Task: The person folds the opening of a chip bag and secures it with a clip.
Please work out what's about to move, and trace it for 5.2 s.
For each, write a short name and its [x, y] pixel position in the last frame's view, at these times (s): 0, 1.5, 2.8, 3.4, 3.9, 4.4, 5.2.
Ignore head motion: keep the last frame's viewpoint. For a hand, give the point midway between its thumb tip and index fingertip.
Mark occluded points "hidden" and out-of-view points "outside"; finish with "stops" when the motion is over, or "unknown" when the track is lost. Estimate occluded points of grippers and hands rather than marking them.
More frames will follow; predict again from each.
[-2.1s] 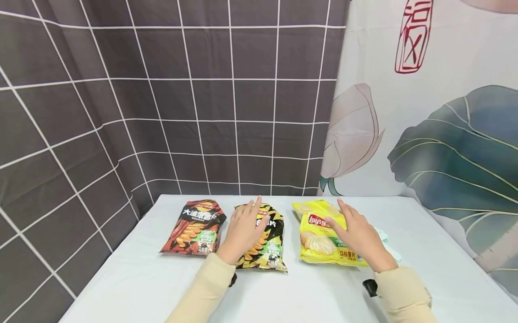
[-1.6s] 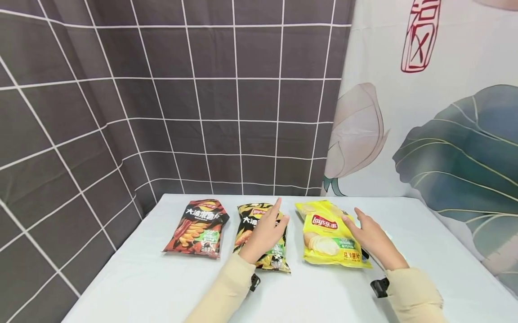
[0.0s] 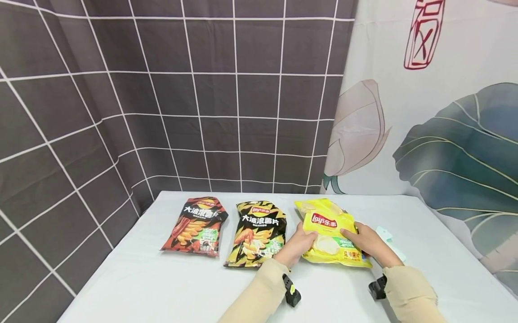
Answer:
yellow Lay's chip bag: [331, 233] [326, 233] [314, 237] [303, 244] [298, 256] [294, 261] [290, 262]
left hand: [314, 227] [313, 231] [295, 231] [287, 239] [284, 249] [281, 254] [277, 252]
right hand: [352, 230] [351, 227] [337, 229] [329, 238] [325, 250] [317, 258] [314, 260]

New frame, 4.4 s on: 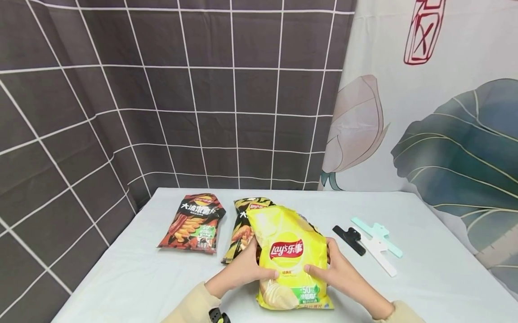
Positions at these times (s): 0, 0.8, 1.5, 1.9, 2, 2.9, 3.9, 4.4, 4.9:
left hand: [279, 251] [275, 250] [266, 224] [264, 216] [265, 216] [275, 215] [292, 217] stops
right hand: [315, 255] [311, 258] [311, 256] [312, 256] [313, 256] [322, 245] stops

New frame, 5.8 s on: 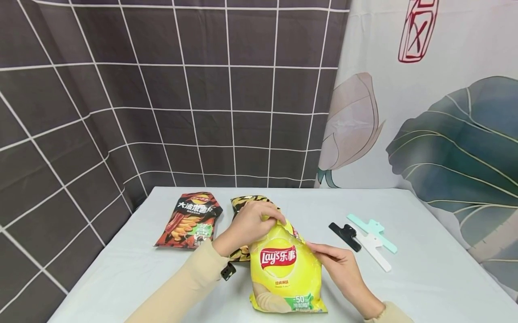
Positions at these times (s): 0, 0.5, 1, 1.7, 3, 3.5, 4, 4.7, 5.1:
right hand: [314, 248] [315, 249] [315, 250] [311, 252] [317, 247] [331, 229] [347, 219] [354, 219] [353, 223]

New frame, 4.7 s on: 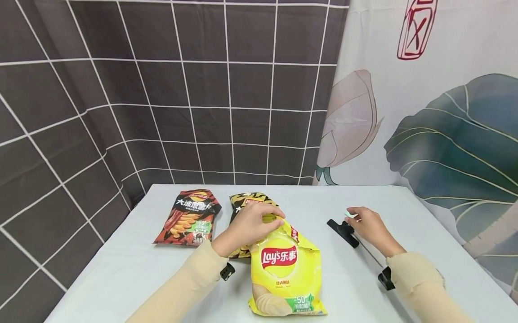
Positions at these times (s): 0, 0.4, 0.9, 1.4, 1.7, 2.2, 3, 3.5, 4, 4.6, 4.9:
black bag clip: [344, 232] [344, 232] [344, 232] [343, 232] [343, 232] [342, 232] [343, 230] [339, 226] [329, 222] [317, 222] [312, 223]
right hand: [352, 216] [351, 220] [350, 221] [349, 227] [349, 227] [348, 227] [347, 221] [344, 217] [334, 214] [321, 212] [315, 213]

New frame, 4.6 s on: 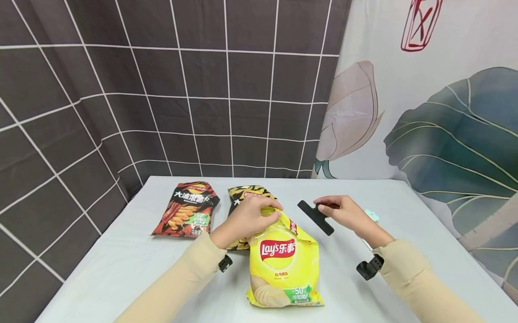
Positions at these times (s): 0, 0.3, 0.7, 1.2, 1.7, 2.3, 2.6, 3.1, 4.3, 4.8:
black bag clip: [316, 216] [312, 218] [306, 221] [304, 222] [304, 222] [301, 225] [301, 226] [299, 227] [295, 231] [295, 231]
right hand: [320, 206] [315, 207] [310, 210] [308, 210] [309, 210] [305, 212] [304, 213] [303, 214] [302, 219] [303, 222]

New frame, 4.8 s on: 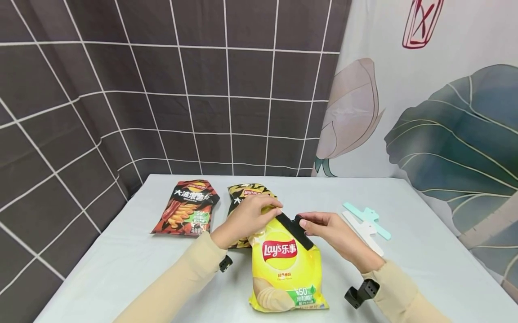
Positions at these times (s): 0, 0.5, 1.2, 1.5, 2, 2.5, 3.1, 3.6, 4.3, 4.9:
yellow Lay's chip bag: [286, 258] [286, 259] [289, 258] [294, 257] [300, 251] [307, 245] [317, 234] [323, 223] [326, 216] [323, 217]
black bag clip: [295, 230] [294, 229] [295, 227] [301, 226] [308, 220] [314, 215] [325, 206] [330, 197] [331, 192] [328, 196]
left hand: [286, 210] [285, 211] [279, 207] [274, 201] [264, 200] [280, 207] [292, 203] [297, 199] [304, 199] [302, 204]
right hand: [303, 220] [305, 243] [307, 238] [311, 236] [318, 231] [327, 225] [337, 216] [341, 207] stops

